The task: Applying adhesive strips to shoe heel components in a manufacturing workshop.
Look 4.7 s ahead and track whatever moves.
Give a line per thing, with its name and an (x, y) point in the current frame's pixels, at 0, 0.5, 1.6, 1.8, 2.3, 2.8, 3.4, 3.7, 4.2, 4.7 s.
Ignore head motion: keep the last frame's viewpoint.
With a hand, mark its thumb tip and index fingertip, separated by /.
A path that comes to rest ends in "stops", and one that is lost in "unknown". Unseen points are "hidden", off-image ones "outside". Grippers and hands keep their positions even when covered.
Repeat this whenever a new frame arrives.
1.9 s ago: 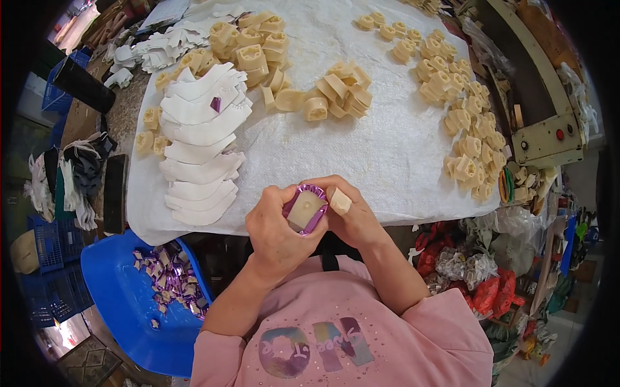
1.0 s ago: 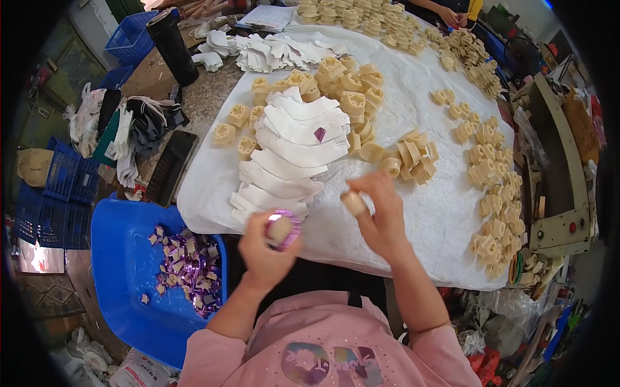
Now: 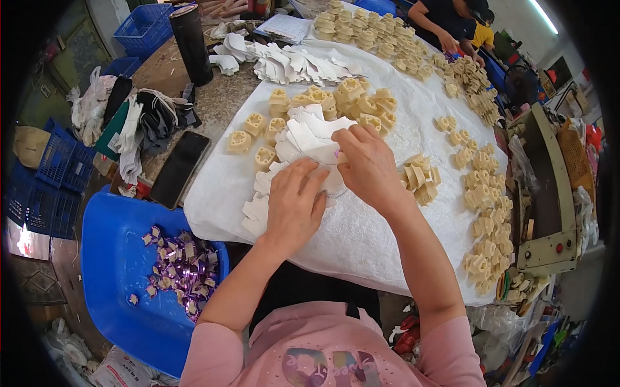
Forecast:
curved white-backed purple strip: hidden hidden hidden (335, 148) (329, 145) (347, 98) (345, 239) (345, 226) (343, 230) (345, 224)
left hand: (320, 198)/(329, 178) (317, 196)/(327, 176) (317, 196)/(327, 178) (317, 195)/(326, 176) (314, 194)/(324, 175) (316, 195)/(326, 179) (338, 234)/(351, 229) (348, 226)/(360, 225) (345, 229)/(356, 231) (347, 225)/(365, 219)
right hand: (347, 160)/(345, 147) (354, 164)/(347, 149) (369, 164)/(352, 160) (395, 160)/(381, 150) (357, 156)/(342, 153) (376, 100)/(371, 89) (375, 265)/(375, 267) (420, 219)/(437, 196) (418, 217)/(438, 202) (389, 229)/(414, 209)

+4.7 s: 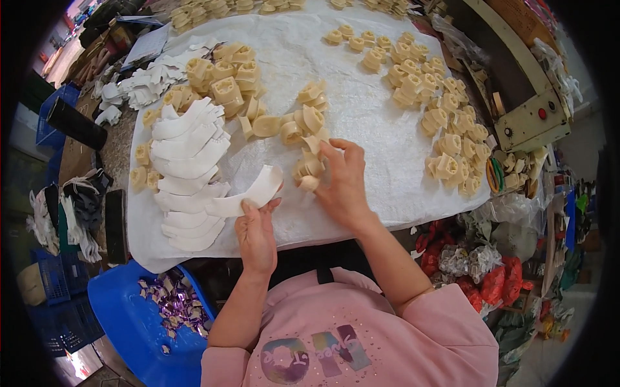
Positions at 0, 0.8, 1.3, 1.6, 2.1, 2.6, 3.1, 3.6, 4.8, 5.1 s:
curved white-backed purple strip: (248, 200) (295, 203) (277, 194) (277, 173) (264, 174) (276, 168) (256, 177) (256, 211) (256, 222) (267, 218)
beige plastic heel: hidden (309, 170) (304, 190) (301, 202) (298, 202) (321, 191) (327, 190) (315, 216) (286, 225) (285, 214)
beige plastic heel: hidden hidden hidden hidden hidden (294, 195) (283, 186) (274, 177) stops
left hand: (246, 202)/(269, 183) (298, 206)/(306, 184) (279, 194)/(287, 173) (278, 176)/(299, 186) (264, 173)/(292, 190) (273, 170)/(286, 171) (263, 179)/(273, 168) (256, 212)/(267, 196) (260, 229)/(274, 208) (260, 223)/(269, 212)
right hand: (311, 176)/(322, 143) (352, 170)/(342, 147) (314, 195)/(315, 168) (300, 216)/(298, 187) (298, 210)/(295, 181) (316, 195)/(314, 172) (333, 201)/(326, 179) (314, 222)/(316, 200) (299, 225)/(294, 217) (307, 225)/(296, 217)

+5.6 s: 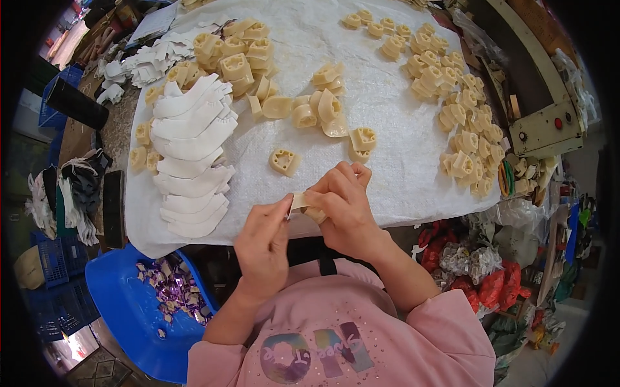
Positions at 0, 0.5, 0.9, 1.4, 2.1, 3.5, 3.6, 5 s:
curved white-backed purple strip: (290, 211) (302, 228) (284, 216) (313, 207) (307, 216) hidden hidden (303, 255)
beige plastic heel: (300, 201) (298, 211) (296, 220) (299, 230) (297, 216) hidden hidden (295, 247)
left hand: (288, 220)/(290, 202) (310, 223)/(301, 223) (294, 228)/(292, 225) (293, 236)/(290, 236) (286, 228)/(289, 224) (285, 212)/(281, 214) (286, 215)/(281, 212) (269, 243)/(273, 185)
right hand: (320, 210)/(310, 206) (317, 224)/(308, 225) (309, 227)/(302, 215) (322, 212)/(315, 194) (314, 212)/(305, 208) (298, 223)/(308, 218) (298, 222)/(308, 218) (278, 223)/(274, 229)

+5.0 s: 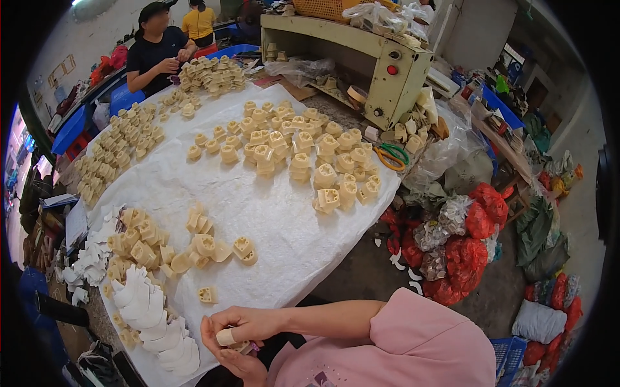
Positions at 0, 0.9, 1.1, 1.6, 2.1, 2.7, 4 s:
curved white-backed purple strip: (248, 347) (209, 337) (206, 340) (217, 331) (223, 329) (216, 329) hidden
beige plastic heel: (239, 345) (219, 336) (218, 338) (228, 335) (233, 333) (228, 334) hidden
left hand: (214, 352)/(204, 317) (186, 351)/(189, 314) (208, 355)/(190, 319) (242, 340)/(213, 324) (242, 334)/(215, 324) (238, 325)/(212, 332) (182, 357)/(168, 348)
right hand: (215, 338)/(221, 342) (225, 332)/(206, 321) (224, 331)/(212, 317) (217, 315)/(224, 321) (224, 316)/(228, 320) (225, 315)/(218, 325) (162, 292)/(152, 299)

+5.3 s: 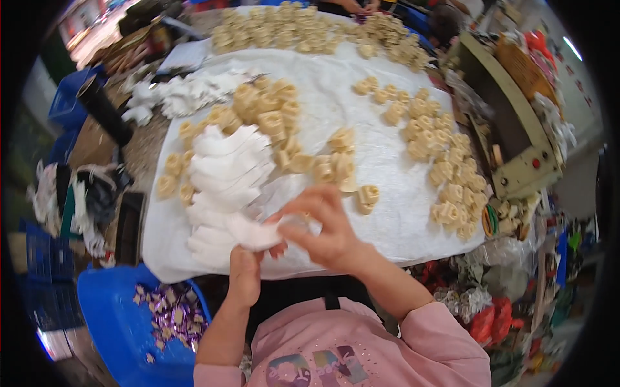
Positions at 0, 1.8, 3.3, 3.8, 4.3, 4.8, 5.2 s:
beige plastic heel: (369, 194) (330, 260) (324, 242) (327, 260) (312, 254) (325, 268) (329, 258)
curved white-backed purple strip: (254, 233) (294, 245) (315, 249) (323, 259) (305, 271) (333, 251) (335, 253)
left hand: (263, 251)/(273, 222) (298, 252)/(316, 235) (317, 259)/(319, 244) (330, 259)/(321, 256) (304, 264)/(311, 262) (316, 275)/(321, 273) (321, 269)/(324, 264)
right hand: (295, 235)/(287, 227) (336, 254)/(344, 248) (338, 251)/(334, 244) (334, 267)/(330, 260) (323, 270)/(327, 257) (349, 248)/(335, 246) (345, 257)/(329, 252)

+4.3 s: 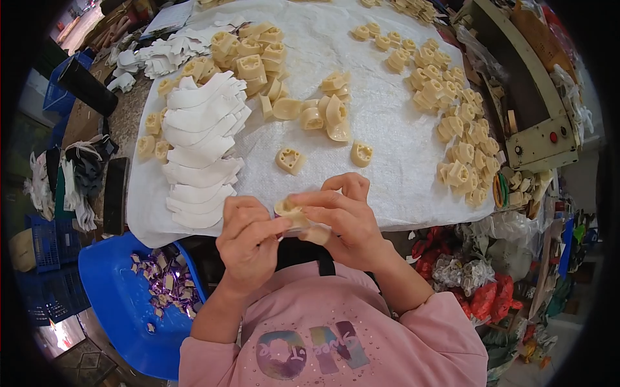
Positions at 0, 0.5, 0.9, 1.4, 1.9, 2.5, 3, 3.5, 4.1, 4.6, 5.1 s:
beige plastic heel: (292, 213) (308, 229) (313, 217) (305, 223) (304, 215) (310, 205) (305, 211) (301, 221) (296, 226) (297, 236) (286, 204)
curved white-backed purple strip: (283, 232) (317, 209) (319, 212) (318, 220) (314, 211) (321, 198) (294, 224) hidden hidden (278, 227) (272, 196)
left hand: (283, 224)/(288, 222) (297, 237)/(299, 236) (304, 230)/(305, 225) (298, 231)/(287, 232) (302, 224)/(291, 223) (311, 212)/(306, 203) (298, 222)/(299, 220) (291, 216)/(303, 183) (294, 236)/(300, 191) (280, 225)/(287, 201) (226, 198)/(276, 159)
right hand: (305, 232)/(307, 217) (337, 206)/(320, 203) (332, 217)/(313, 210) (314, 213)/(304, 198) (313, 208)/(301, 177) (321, 207)/(319, 197) (321, 212)/(309, 181) (303, 235)/(298, 201) (296, 222)/(288, 221) (297, 235)/(277, 216) (313, 189)/(282, 177)

